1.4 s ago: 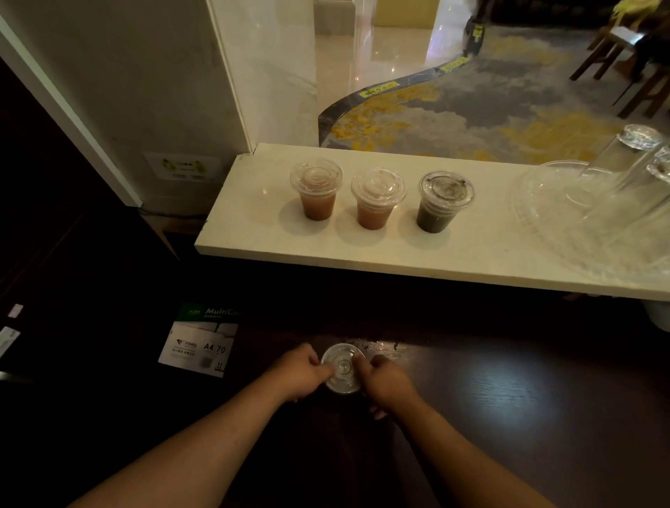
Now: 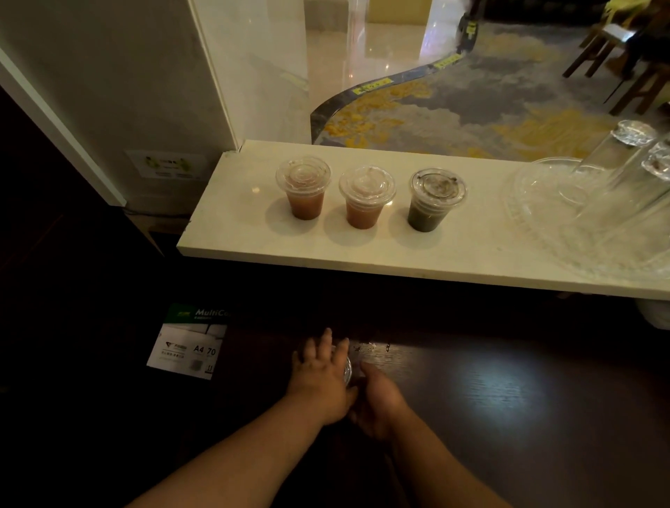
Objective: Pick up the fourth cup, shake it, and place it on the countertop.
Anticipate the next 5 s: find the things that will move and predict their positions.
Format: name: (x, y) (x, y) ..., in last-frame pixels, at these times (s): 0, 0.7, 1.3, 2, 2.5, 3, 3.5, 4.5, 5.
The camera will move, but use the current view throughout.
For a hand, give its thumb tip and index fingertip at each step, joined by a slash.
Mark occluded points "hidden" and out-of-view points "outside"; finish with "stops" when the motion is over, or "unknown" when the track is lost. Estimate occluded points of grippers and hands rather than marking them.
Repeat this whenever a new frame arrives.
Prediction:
lidded clear plastic cup of amber drink: (344, 372) (373, 288) (500, 44) (514, 51) (528, 54) (519, 53) (507, 58) outside outside
left hand: (359, 385)/(343, 335) (391, 302)/(379, 254) (497, 28)/outside outside (517, 27)/outside outside outside outside/(592, 86) outside/(619, 62)
right hand: (362, 365)/(336, 370) (387, 279)/(363, 297) outside/(512, 23) outside/(542, 1) outside/(529, 40) (600, 19)/(539, 26) (570, 57)/(542, 9) outside outside

